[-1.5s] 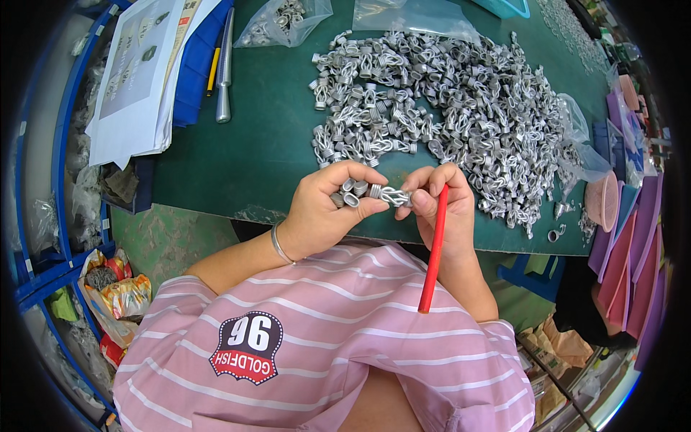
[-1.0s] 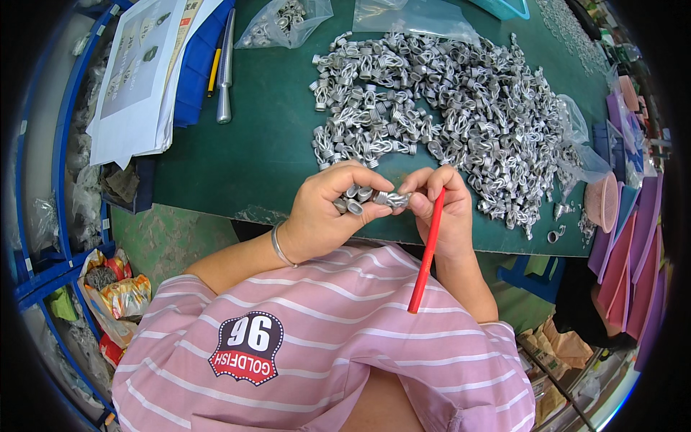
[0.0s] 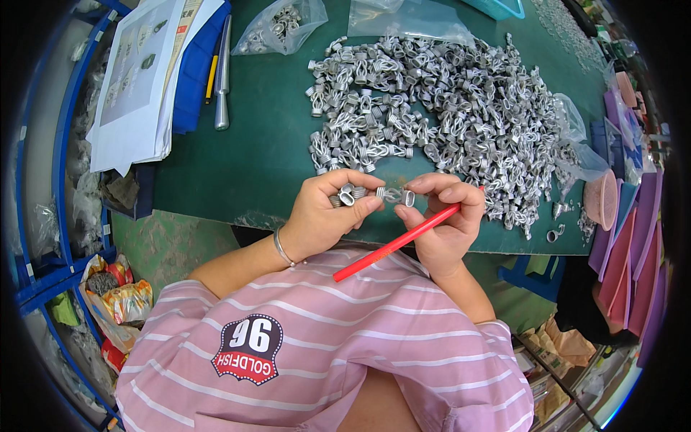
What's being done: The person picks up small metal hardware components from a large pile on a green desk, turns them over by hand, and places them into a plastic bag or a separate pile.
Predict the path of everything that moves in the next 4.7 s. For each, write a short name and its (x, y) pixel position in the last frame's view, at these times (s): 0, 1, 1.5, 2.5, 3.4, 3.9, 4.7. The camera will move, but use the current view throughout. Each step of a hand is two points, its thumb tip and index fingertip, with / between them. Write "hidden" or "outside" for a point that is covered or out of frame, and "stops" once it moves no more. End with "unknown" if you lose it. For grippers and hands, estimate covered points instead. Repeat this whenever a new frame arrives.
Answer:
red pencil: (402, 239) (394, 199) (425, 238) (371, 217) (400, 251) (367, 197) (414, 242)
handful of silver metal components: (347, 195) (290, 247) hidden hidden hidden hidden hidden
silver knot-shaped metal component: (395, 195) (301, 246) hidden hidden hidden hidden hidden
silver knot-shaped metal component: hidden (396, 166) (391, 200) hidden (334, 189) hidden hidden
silver knot-shaped metal component: hidden (351, 188) (351, 188) (351, 188) (375, 191) (358, 198) (331, 210)
left hand: (375, 201)/(378, 188) (302, 245)/(310, 238) (332, 233)/(334, 219) (297, 157)/(308, 165) (358, 201)/(360, 181) (313, 164)/(313, 168) (367, 222)/(365, 202)
right hand: (396, 211)/(444, 195) (397, 176)/(415, 166) (413, 194)/(431, 190) (367, 189)/(393, 185) (383, 207)/(420, 203) (365, 168)/(381, 166) (375, 195)/(392, 190)

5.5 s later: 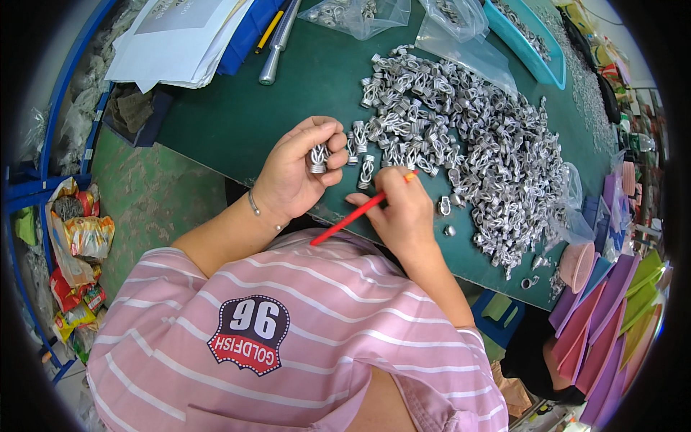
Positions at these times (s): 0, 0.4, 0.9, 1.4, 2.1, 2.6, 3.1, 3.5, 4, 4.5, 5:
red pencil: (360, 212) (388, 230) (396, 242) (386, 253) (424, 202) (440, 230) (420, 240) (414, 244) (401, 188) (413, 232) (417, 238)
silver knot-shaped metal component: (318, 158) (337, 166) (353, 190) (350, 215) hidden hidden hidden hidden hidden hidden hidden
silver knot-shaped metal component: (366, 172) (381, 179) (393, 195) (386, 204) hidden hidden hidden hidden hidden hidden hidden
silver knot-shaped metal component: hidden hidden hidden hidden hidden (425, 182) (412, 200) (405, 198) (358, 173) (363, 179) (356, 190)
left hand: (327, 124)/(336, 129) (366, 177)/(367, 163) (380, 209)/(384, 189) (378, 192)/(392, 188) (328, 186)/(343, 187) (287, 242)/(287, 234) (388, 210)/(395, 193) (387, 195)/(397, 197) (379, 177)/(371, 179) (386, 195)/(386, 186) (390, 210)/(390, 187)
right hand: (365, 193)/(385, 192) (390, 195)/(411, 200) (399, 202)/(424, 204) (392, 227)/(429, 229) (432, 184)/(442, 178) (445, 189)/(455, 192) (417, 212)/(445, 212) (405, 211)/(441, 224) (407, 173)/(423, 172) (412, 198)/(432, 206) (407, 203)/(432, 203)

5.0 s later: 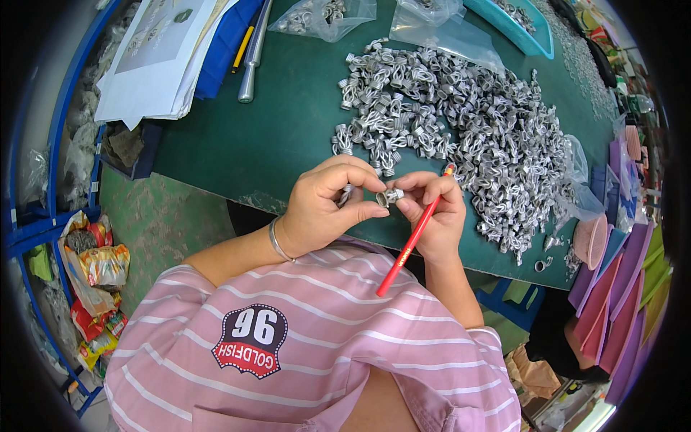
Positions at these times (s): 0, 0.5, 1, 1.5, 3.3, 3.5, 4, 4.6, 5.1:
red pencil: (413, 235) (409, 233) (396, 189) (420, 205) (415, 229) (420, 237) (411, 220) (395, 195) (417, 216)
silver knot-shaped metal component: (390, 197) (393, 188) (378, 190) (337, 190) hidden hidden hidden hidden hidden
silver knot-shaped metal component: hidden hidden hidden (409, 174) (398, 190) (399, 196) (401, 189) (340, 196) hidden
left hand: (382, 211)/(377, 187) (373, 195)/(376, 180) (373, 196)/(375, 180) (353, 169)/(361, 166) (387, 197)/(388, 182) (389, 204)/(391, 187) (383, 193)/(391, 178) (362, 165)/(359, 168) (377, 183)/(375, 167)
right hand: (400, 201)/(425, 198) (398, 205)/(437, 206) (396, 168)/(408, 163) (428, 174)/(442, 182) (405, 203)/(430, 201) (407, 204)/(429, 201) (405, 205)/(441, 202) (395, 171)/(409, 170) (410, 174)/(430, 181)

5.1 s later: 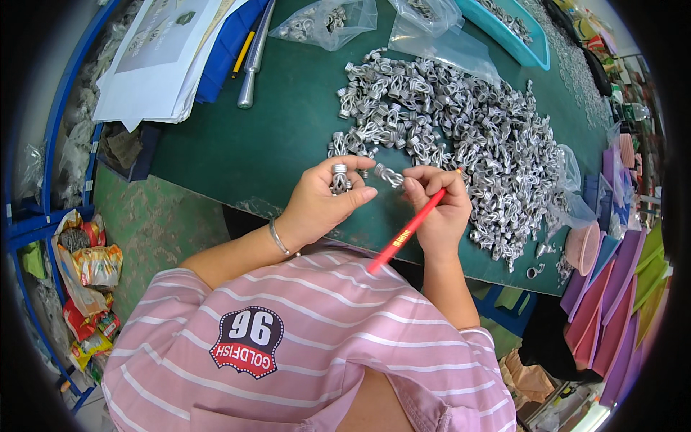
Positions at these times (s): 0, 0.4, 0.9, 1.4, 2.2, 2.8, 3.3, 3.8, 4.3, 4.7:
red pencil: (411, 225) (406, 234) (425, 246) (379, 188) (384, 225) (368, 199) (406, 227) (390, 219) (412, 270) (401, 272)
silver knot-shaped metal component: (389, 175) (386, 198) (347, 220) hidden hidden hidden hidden hidden hidden hidden
silver knot-shaped metal component: hidden hidden hidden (380, 157) (361, 198) (316, 180) (341, 188) (342, 206) (349, 219) (349, 225)
silver knot-shaped metal component: hidden hidden hidden hidden hidden hidden hidden (396, 189) (389, 224) (392, 232)
left hand: (373, 192)/(372, 176) (380, 207)/(382, 188) (339, 196)/(363, 197) (334, 209)/(342, 210) (359, 215)/(358, 189) (313, 168)/(328, 149) (360, 194)/(366, 173) (367, 213)/(370, 192) (376, 234)/(379, 215) (375, 234)/(383, 218)
right hand: (405, 183)/(424, 190) (396, 207)/(426, 200) (405, 190)/(427, 193) (383, 164)/(399, 164) (373, 202)/(387, 209) (360, 177)/(368, 162) (399, 210)/(418, 203) (395, 195)/(410, 194) (404, 229)/(418, 230) (393, 245)/(423, 250)

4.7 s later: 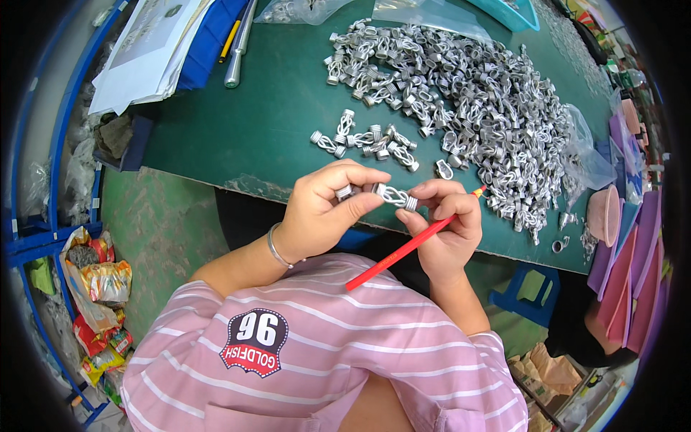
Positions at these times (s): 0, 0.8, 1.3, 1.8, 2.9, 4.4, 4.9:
red pencil: (411, 244) (408, 202) (405, 215) (589, 173) (406, 242) (421, 242) (406, 242)
silver knot-shaped metal component: (396, 197) (379, 204) (370, 188) (337, 185) (346, 193) hidden hidden
silver knot-shaped metal component: (404, 157) (404, 157) (397, 164) (609, 160) hidden hidden hidden
silver knot-shaped metal component: hidden hidden hidden (399, 168) (389, 198) (351, 179) (354, 186)
silver knot-shaped metal component: (402, 138) (402, 138) (402, 138) (402, 138) (402, 138) (388, 188) (397, 193)
left hand: (376, 200)/(384, 181) (381, 208)/(381, 195) (377, 196)/(372, 185) (362, 193)/(369, 178) (382, 206)/(382, 183) (382, 199)/(379, 173) (376, 190)/(385, 178)
right hand: (400, 213)/(435, 215) (418, 177)/(430, 175) (402, 190)/(420, 189) (600, 165)/(605, 171) (400, 204)/(419, 211) (405, 198)/(426, 195) (396, 207)/(439, 206)

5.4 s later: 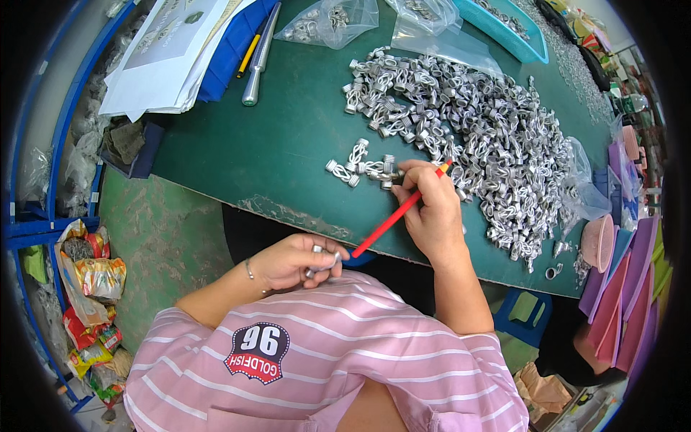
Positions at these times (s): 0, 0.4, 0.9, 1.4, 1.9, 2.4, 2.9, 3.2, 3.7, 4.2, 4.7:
red pencil: (401, 211) (427, 244) (412, 254) (386, 201) (405, 206) (396, 197) (418, 221) (412, 228) (409, 225) (396, 206) (423, 234)
silver knot-shaped metal component: (389, 173) (398, 192) (390, 220) (332, 198) (343, 189) (335, 190) (352, 197) (346, 198) hidden hidden hidden
silver knot-shaped metal component: hidden hidden (388, 174) (388, 174) (388, 174) (389, 177) (382, 185) (375, 193) (381, 184) (329, 178) (338, 205)
silver knot-shaped metal component: hidden (373, 166) (373, 166) (373, 166) (373, 166) (373, 166) (373, 166) (373, 166) (373, 166) (392, 175) (384, 196)
left hand: (332, 252)/(344, 251) (347, 222)/(352, 220) (361, 220)/(370, 217) (352, 198)/(352, 201) (367, 191)/(366, 176) (360, 192)/(360, 180) (382, 208)/(379, 190) (378, 209)/(372, 192) (365, 187)/(373, 174) (342, 172)/(351, 173) (380, 211)/(376, 186)
right hand: (406, 186)/(414, 184) (417, 202)/(433, 199) (403, 230)/(435, 224) (394, 182)/(403, 178) (404, 174)/(422, 177) (404, 177)/(414, 168) (401, 180)/(420, 171) (399, 187)/(411, 175) (392, 206)/(437, 192) (389, 189)/(406, 176) (400, 195)/(425, 185)

